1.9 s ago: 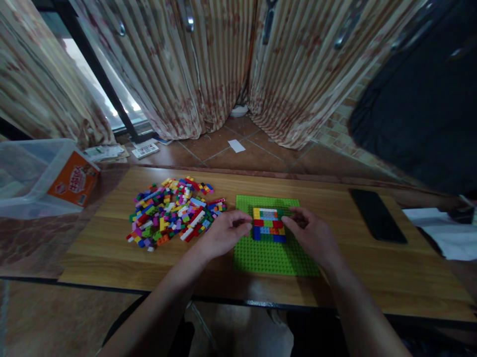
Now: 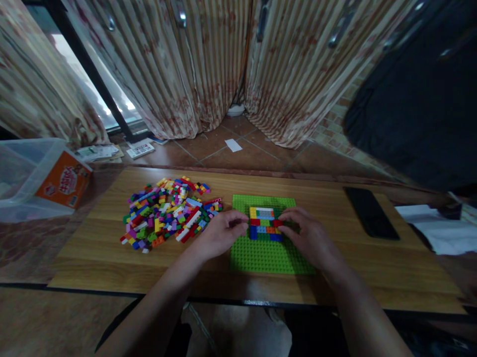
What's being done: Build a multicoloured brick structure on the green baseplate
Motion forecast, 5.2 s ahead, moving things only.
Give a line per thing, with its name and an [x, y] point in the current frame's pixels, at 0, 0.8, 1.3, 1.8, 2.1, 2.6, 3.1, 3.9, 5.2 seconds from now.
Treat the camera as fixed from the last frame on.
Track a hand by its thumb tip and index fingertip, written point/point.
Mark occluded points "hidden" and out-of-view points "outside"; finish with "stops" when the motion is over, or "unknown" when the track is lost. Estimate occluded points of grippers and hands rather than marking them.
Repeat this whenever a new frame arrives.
left hand: [250, 227]/[251, 227] [250, 227]/[252, 227] [250, 227]/[252, 229] [250, 227]/[251, 227] [250, 227]/[252, 227] [220, 202]/[222, 199] [199, 201]/[206, 197] [213, 212]/[218, 211] [236, 218]/[234, 219]
right hand: [280, 226]/[277, 223] [277, 217]/[281, 220] [276, 217]/[281, 222] [277, 215]/[280, 224] [285, 209]/[282, 223] [282, 211]/[283, 219] [235, 223]/[230, 225] [231, 223]/[226, 221] [230, 222]/[230, 211]

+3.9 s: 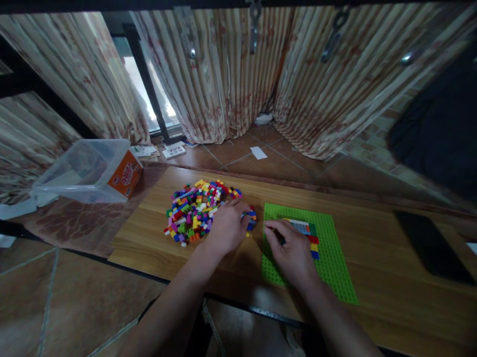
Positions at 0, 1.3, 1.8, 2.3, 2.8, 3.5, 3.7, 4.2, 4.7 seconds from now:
small blue brick: hidden [270, 222] [309, 238] stops
left hand: [248, 217]/[253, 216] [275, 226]/[270, 227] [282, 244]/[276, 254] [284, 249]/[276, 259] [279, 246]/[272, 257] stops
right hand: [268, 230]/[262, 227] [266, 229]/[267, 218] [311, 244]/[308, 233] [307, 245]/[306, 230] [315, 231]/[313, 222] [306, 234]/[310, 221] [316, 230]/[313, 221] stops

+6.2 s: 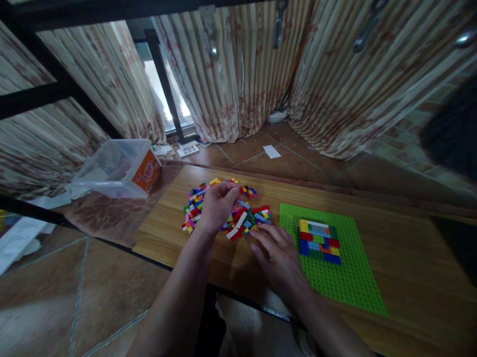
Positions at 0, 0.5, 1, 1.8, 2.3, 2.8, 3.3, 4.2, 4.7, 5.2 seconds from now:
narrow white brick: [233, 233] [233, 235] [264, 240] [336, 241] [315, 243] [311, 241] [310, 243] [304, 245] [304, 246] hidden
left hand: [242, 189]/[241, 193] [245, 191]/[244, 195] [257, 198]/[256, 200] [293, 230]/[296, 233] [289, 229]/[292, 233] [294, 234]/[295, 241] [299, 241]/[299, 246] [299, 241]/[300, 248] [303, 244]/[301, 247] [302, 245]/[302, 250]
right hand: [256, 244]/[249, 232] [234, 238]/[230, 232] [262, 243]/[258, 242] [339, 246]/[332, 242] [320, 244]/[313, 242] [314, 245]/[310, 243] [312, 247]/[308, 245] [303, 252]/[301, 245] [305, 251]/[301, 245] [308, 253]/[304, 245]

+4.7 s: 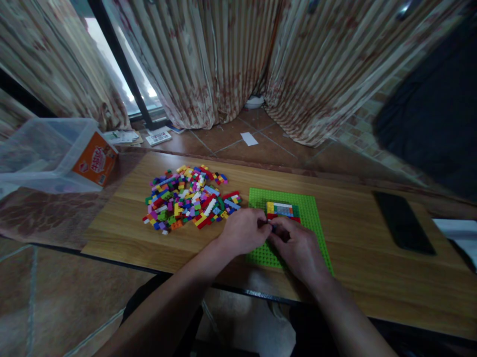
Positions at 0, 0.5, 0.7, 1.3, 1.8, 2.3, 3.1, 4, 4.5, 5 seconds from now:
left hand: [267, 226]/[267, 228] [267, 227]/[267, 231] [267, 226]/[267, 232] [267, 225]/[267, 232] [258, 208]/[250, 220] [225, 179]/[225, 191] [222, 205]/[230, 205] [225, 208]/[231, 209] stops
right hand: [270, 232]/[267, 227] [272, 234]/[269, 227] [272, 233]/[269, 226] [271, 233]/[266, 224] [299, 218]/[298, 214] [247, 235]/[239, 231] [233, 222]/[225, 219] [229, 238]/[222, 241] [228, 243]/[221, 245] [230, 243]/[222, 246]

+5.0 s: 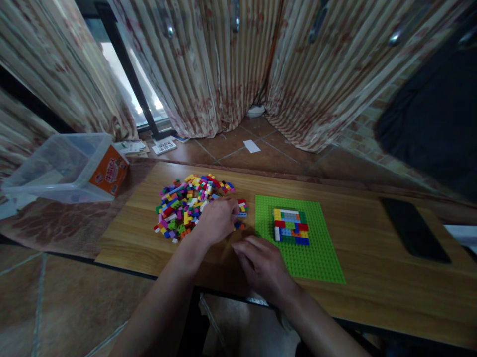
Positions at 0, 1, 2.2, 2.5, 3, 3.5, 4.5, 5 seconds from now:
long light blue brick: [241, 214] [299, 215] [287, 233] [285, 232] [285, 233] [290, 233] stops
left hand: [231, 215]/[236, 218] [265, 221]/[261, 229] [277, 225]/[278, 228] [276, 225]/[277, 229] [280, 227]/[275, 228] [281, 228]/[276, 229] [280, 227]/[275, 230] [275, 219]/[273, 230]
right hand: [239, 251]/[232, 254] [304, 226]/[298, 217] [294, 234]/[289, 233] [291, 234]/[287, 233] [290, 233]/[287, 234] [313, 221]/[308, 216] [298, 230]/[301, 227] [307, 222]/[302, 224]

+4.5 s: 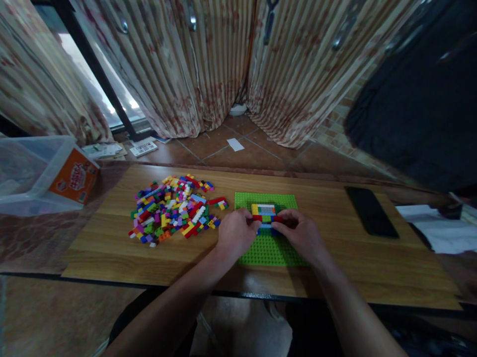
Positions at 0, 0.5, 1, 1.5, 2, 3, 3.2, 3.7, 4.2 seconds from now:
second white brick: hidden hidden hidden hidden hidden hidden hidden [237, 207] [268, 211]
left hand: [257, 222]/[253, 225] [252, 214]/[251, 226] [255, 217]/[252, 225] [255, 216]/[252, 225] [191, 189]/[199, 194] [179, 212]/[182, 211] [181, 208]/[184, 211] [238, 207]/[235, 203] [248, 215]/[252, 212]
right hand: [273, 223]/[276, 220] [280, 215]/[278, 217] [276, 217]/[277, 219] [281, 213]/[282, 216] [284, 207]/[285, 212] [275, 211]/[276, 213] [276, 210]/[276, 214] [261, 213]/[257, 210] [274, 214]/[271, 214]

